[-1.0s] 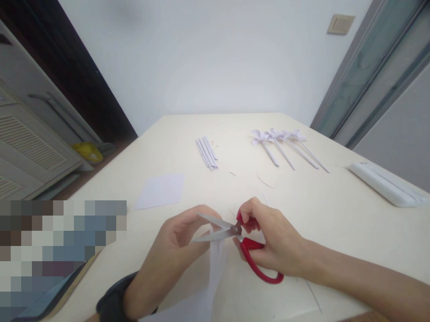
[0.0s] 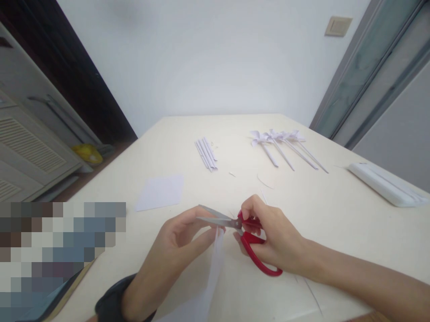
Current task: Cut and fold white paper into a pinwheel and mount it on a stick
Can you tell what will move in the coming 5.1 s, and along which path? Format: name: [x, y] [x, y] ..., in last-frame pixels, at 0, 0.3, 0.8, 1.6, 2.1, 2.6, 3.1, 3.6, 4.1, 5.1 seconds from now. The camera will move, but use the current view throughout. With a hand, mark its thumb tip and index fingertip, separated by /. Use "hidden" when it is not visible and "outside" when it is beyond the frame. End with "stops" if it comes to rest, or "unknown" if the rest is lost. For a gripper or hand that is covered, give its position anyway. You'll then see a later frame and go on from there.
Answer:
red-handled scissors: [243, 228] [250, 218] [255, 207] [255, 204] [256, 200] [257, 204] [255, 208] [253, 209] [252, 210] [237, 216]
white paper square with diagonal cuts: [208, 284] [202, 280] [219, 257] [222, 253] [223, 258] [221, 255] [220, 253] [220, 257] [221, 262] [222, 274]
left hand: [218, 227]/[222, 230] [218, 225]/[217, 232] [221, 218]/[215, 219] [225, 215]/[221, 221] [226, 219]/[225, 220] [223, 219]/[225, 217] [221, 218]/[226, 218] [223, 220]/[226, 222] stops
right hand: [247, 239]/[247, 224] [242, 224]/[252, 211] [242, 209]/[249, 205] [243, 206]/[247, 202] [247, 201]/[253, 204] [248, 200]/[255, 224] [248, 201]/[252, 227] [247, 202]/[251, 226] [246, 203]/[253, 230] [230, 231]/[230, 209]

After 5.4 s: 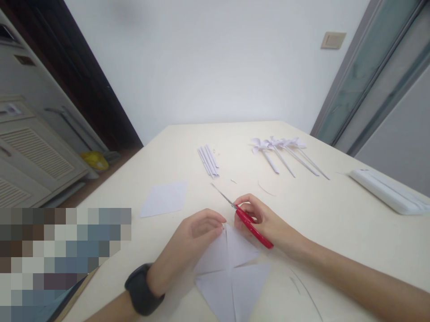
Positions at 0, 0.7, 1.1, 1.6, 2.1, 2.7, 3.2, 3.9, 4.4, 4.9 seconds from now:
red-handled scissors: [243, 216] [252, 202] [256, 196] [254, 201] [242, 226] [243, 222] [244, 222] [248, 214] [254, 199] [250, 206]
white paper square with diagonal cuts: [229, 268] [231, 238] [232, 239] [237, 239] [249, 268] [250, 272] [254, 276] [244, 281] [217, 253] [219, 249]
left hand: [223, 226]/[226, 224] [218, 219]/[218, 210] [216, 218]/[216, 208] [222, 226]/[223, 212] [234, 249]/[237, 238] [233, 244]/[234, 236] [236, 251]/[239, 240] [233, 240]/[235, 241] [213, 211]/[213, 222] [211, 210]/[209, 220]
right hand: [237, 224]/[237, 207] [248, 207]/[248, 196] [250, 203]/[249, 198] [248, 214]/[247, 198] [242, 237]/[234, 220] [247, 237]/[235, 217] [242, 234]/[235, 217] [245, 226]/[240, 211] [252, 205]/[250, 195] [244, 213]/[244, 201]

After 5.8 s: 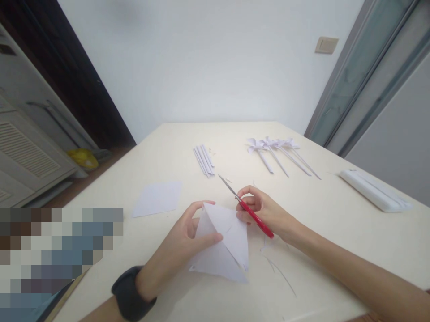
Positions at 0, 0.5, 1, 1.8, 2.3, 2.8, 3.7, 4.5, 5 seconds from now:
red-handled scissors: [246, 206] [246, 206] [249, 203] [244, 203] [241, 224] [244, 204] stops
white paper square with diagonal cuts: [222, 241] [219, 237] [218, 234] [206, 221] [206, 221] [204, 220] [203, 216] [200, 215] [210, 228]
left hand: [224, 231]/[216, 206] [220, 226]/[214, 208] [220, 225]/[214, 210] [209, 214]/[204, 199] [207, 216]/[206, 202] [203, 215]/[202, 204] [200, 211]/[201, 199] [202, 211]/[205, 201] [213, 221]/[211, 212]
right hand: [239, 216]/[240, 201] [241, 214]/[239, 201] [243, 213]/[242, 199] [246, 211]/[243, 194] [246, 225]/[231, 219] [230, 224]/[236, 227] [238, 222]/[235, 224] [234, 225]/[235, 233] [227, 254]/[226, 223]

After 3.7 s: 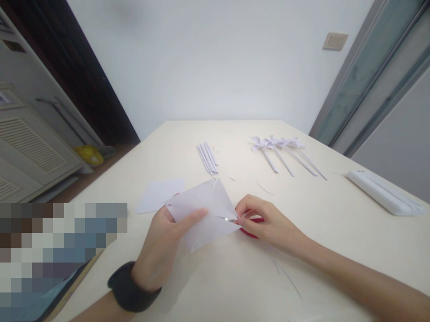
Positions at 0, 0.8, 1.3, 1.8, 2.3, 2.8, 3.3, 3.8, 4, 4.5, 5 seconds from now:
white paper square with diagonal cuts: [207, 215] [204, 213] [214, 227] [218, 233] [222, 236] [223, 232] stops
left hand: [205, 209]/[205, 197] [207, 210]/[209, 200] [217, 220]/[215, 211] [224, 232]/[224, 222] [224, 233]/[221, 219] [223, 226]/[222, 220] [224, 230]/[220, 218] [224, 231]/[220, 218] [223, 230]/[220, 217] [226, 226]/[219, 209] [227, 224]/[222, 205]
right hand: [242, 222]/[240, 223] [240, 225]/[240, 233] [231, 254]/[231, 222] [227, 253]/[229, 227] [227, 269]/[225, 233] [229, 233]/[222, 220] [230, 230]/[220, 220] [231, 230]/[223, 224] [231, 230]/[224, 224] [232, 228]/[229, 224] [231, 227]/[225, 223]

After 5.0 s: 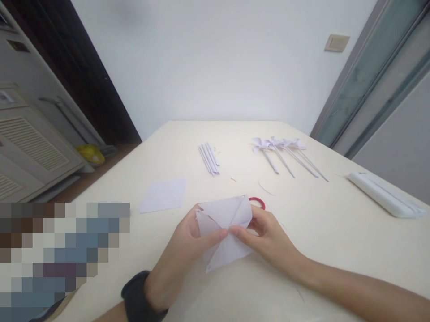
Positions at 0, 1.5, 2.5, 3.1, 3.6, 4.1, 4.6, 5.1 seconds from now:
white paper square with diagonal cuts: [228, 231] [223, 238] [224, 236] [225, 240] stops
left hand: [231, 224]/[225, 205] [223, 234]/[219, 220] [222, 232]/[219, 219] [227, 232]/[226, 226] stops
right hand: [234, 228]/[228, 223] [246, 216]/[253, 219] [239, 227]/[247, 226] [242, 230]/[234, 230] [243, 230]/[234, 228] [242, 233]/[227, 229] [246, 226]/[239, 221] [246, 229]/[233, 229]

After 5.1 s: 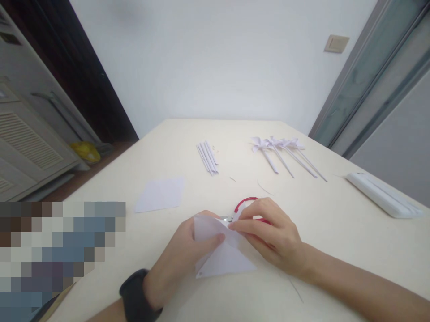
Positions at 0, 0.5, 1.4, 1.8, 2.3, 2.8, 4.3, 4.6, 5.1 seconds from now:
left hand: [226, 234]/[223, 227] [229, 232]/[228, 230] [228, 229]/[224, 226] [224, 226]/[223, 220] [224, 227]/[224, 222] [225, 224]/[223, 220] [227, 234]/[224, 221] stops
right hand: [246, 230]/[232, 230] [239, 234]/[228, 234] [237, 233]/[226, 232] [243, 235]/[225, 229] [244, 234]/[222, 229] [245, 235]/[222, 229] [236, 235]/[235, 216] stops

